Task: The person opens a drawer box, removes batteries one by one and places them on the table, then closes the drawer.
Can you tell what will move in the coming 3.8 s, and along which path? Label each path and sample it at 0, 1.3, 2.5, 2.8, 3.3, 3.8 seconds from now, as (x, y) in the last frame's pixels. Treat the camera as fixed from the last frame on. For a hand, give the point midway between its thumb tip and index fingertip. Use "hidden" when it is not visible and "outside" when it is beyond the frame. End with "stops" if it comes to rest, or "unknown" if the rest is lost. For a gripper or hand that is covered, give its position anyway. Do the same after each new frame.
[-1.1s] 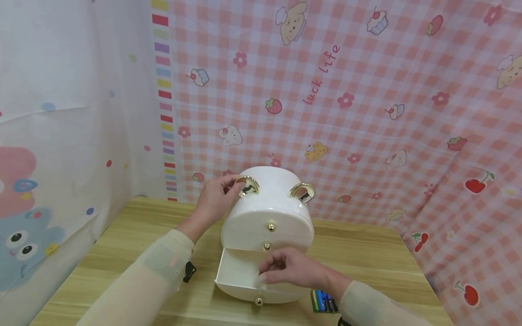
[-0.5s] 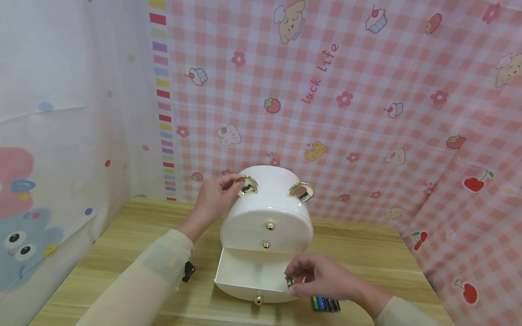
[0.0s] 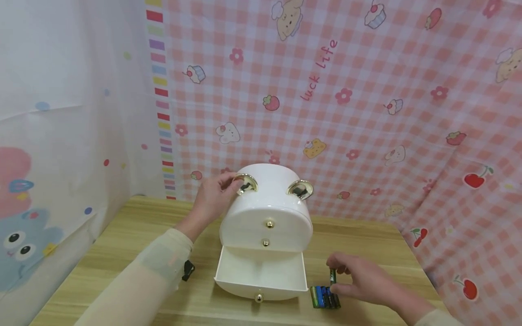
green and black battery: (333, 276) (339, 294) stops
right hand: (323, 274) (331, 290) (304, 298) (292, 298) (264, 294) (258, 284)

